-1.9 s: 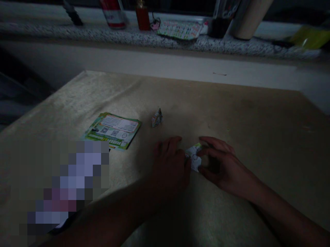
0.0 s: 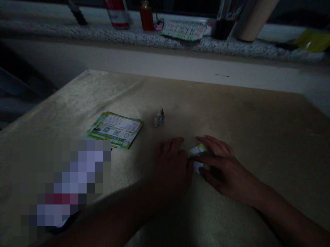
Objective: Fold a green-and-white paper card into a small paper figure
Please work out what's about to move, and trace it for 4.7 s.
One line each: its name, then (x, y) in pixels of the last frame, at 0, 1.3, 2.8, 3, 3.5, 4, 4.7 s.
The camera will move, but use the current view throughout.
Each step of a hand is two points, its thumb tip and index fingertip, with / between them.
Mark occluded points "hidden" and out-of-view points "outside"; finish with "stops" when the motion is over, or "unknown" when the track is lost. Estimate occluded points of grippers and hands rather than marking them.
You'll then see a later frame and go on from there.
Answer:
left hand: (191, 159)/(187, 160) (201, 168)/(192, 155) (187, 168)/(183, 149) (189, 168)/(188, 149) (195, 159)/(188, 159) (198, 158)/(198, 158) (188, 146)/(186, 151)
right hand: (205, 170)/(191, 159) (209, 166)/(192, 159) (202, 167)/(202, 149) (200, 168)/(197, 158) (207, 159)/(205, 162) (208, 161)/(205, 161) (212, 164)/(209, 166)

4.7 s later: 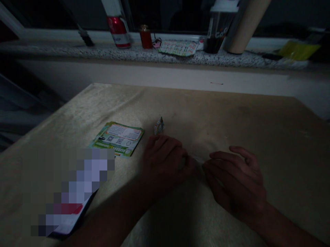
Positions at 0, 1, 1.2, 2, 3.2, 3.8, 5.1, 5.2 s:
green-and-white folded paper card: (196, 163) (199, 168) (198, 165) (199, 169) (202, 173) (199, 182) (195, 175) (195, 174)
left hand: (186, 152)/(184, 157) (196, 175)/(194, 176) (188, 173)/(188, 176) (195, 169)/(196, 166) (198, 180)/(197, 186) (196, 175)/(194, 180) (192, 158)/(193, 155) (193, 161)/(193, 152)
right hand: (209, 169)/(205, 171) (208, 173)/(201, 176) (213, 167)/(208, 170) (207, 169)/(203, 170) (207, 170)/(210, 178) (204, 178)/(202, 180) (206, 170)/(202, 172) (205, 170)/(198, 169)

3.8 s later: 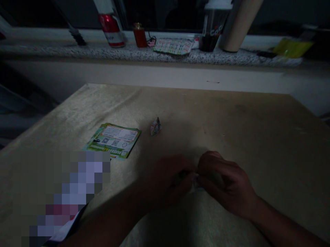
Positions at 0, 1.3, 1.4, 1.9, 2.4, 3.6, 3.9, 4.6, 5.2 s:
green-and-white folded paper card: (196, 183) (193, 175) (193, 174) (192, 173) (190, 173) (191, 171) stops
left hand: (193, 175)/(191, 180) (190, 158)/(190, 154) (190, 161)/(190, 152) (187, 176)/(193, 168) (189, 186)/(193, 169) (186, 173)/(184, 176) (190, 178)/(189, 176) (186, 170)/(183, 169) (188, 171)/(183, 169)
right hand: (201, 178)/(199, 180) (204, 170)/(199, 172) (203, 169)/(196, 169) (202, 179)/(190, 171) (201, 182)/(193, 174) (201, 177)/(192, 173) (201, 176)/(193, 174) (198, 168)/(202, 173) (195, 169)/(202, 172)

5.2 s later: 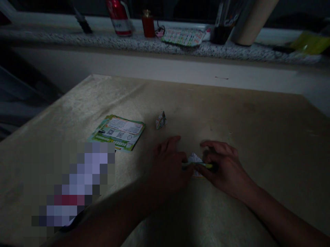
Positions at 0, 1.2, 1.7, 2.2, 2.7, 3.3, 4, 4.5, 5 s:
green-and-white folded paper card: (196, 165) (194, 166) (200, 164) (204, 165) (206, 164) (206, 164) (211, 194) (199, 163) (193, 162)
left hand: (192, 166)/(186, 165) (177, 169)/(180, 158) (201, 172)/(198, 172) (206, 174)/(201, 173) (201, 171)/(194, 173) (197, 167)/(192, 169) (208, 176)/(204, 174) (183, 169)/(190, 158) (184, 170)/(184, 166)
right hand: (199, 166)/(206, 168) (207, 168)/(204, 161) (202, 172)/(203, 175) (207, 177)/(206, 180) (209, 172)/(207, 175) (220, 175)/(211, 175) (221, 176)/(214, 169) (206, 157)/(208, 156) (199, 174)/(196, 168)

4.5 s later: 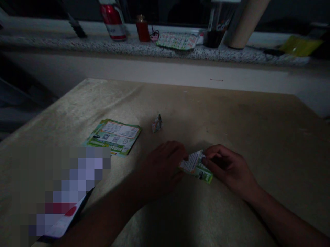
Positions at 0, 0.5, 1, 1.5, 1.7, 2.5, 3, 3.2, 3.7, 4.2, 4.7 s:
green-and-white folded paper card: (196, 166) (190, 164) (190, 161) stops
left hand: (180, 172)/(187, 161) (181, 173)/(181, 169) (179, 167)/(178, 167) (181, 161)/(178, 163) (181, 160)/(178, 162) (182, 161)/(178, 162) (182, 162)/(178, 161) (182, 161)/(178, 162) (186, 164)/(178, 161) (184, 164)/(177, 164) (174, 164)/(172, 166)
right hand: (203, 159)/(205, 158) (196, 177)/(193, 171) (201, 168)/(199, 167) (198, 161)/(201, 167) (198, 161)/(201, 167) (194, 163)/(202, 168) (193, 163)/(201, 166) (194, 163)/(201, 166) (195, 162)/(202, 167) (195, 162)/(201, 167) (200, 162)/(203, 164)

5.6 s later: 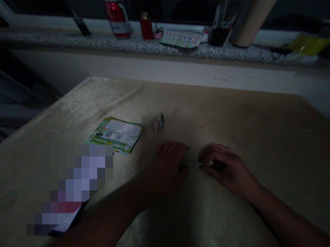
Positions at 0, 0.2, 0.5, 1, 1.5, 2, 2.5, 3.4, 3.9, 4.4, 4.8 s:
green-and-white folded paper card: (194, 164) (195, 163) (193, 164) (198, 165) (196, 163) (198, 164) (200, 160) (205, 158) (209, 159) (210, 162) (210, 167)
left hand: (183, 167)/(190, 150) (192, 166)/(190, 169) (197, 167)/(194, 165) (190, 157)/(189, 159) (193, 165)/(192, 163) (193, 163)/(193, 167) (199, 168)/(195, 167) (198, 166)/(198, 168) (192, 164)/(193, 156) (192, 168)/(194, 159) (195, 174)/(195, 165)
right hand: (202, 167)/(204, 167) (204, 165)/(204, 163) (205, 168)/(204, 172) (206, 170)/(205, 175) (207, 170)/(208, 176) (208, 169)/(207, 170) (208, 166)/(206, 167) (212, 167)/(207, 173) (214, 165)/(216, 152) (213, 166)/(213, 159) (213, 171)/(212, 167)

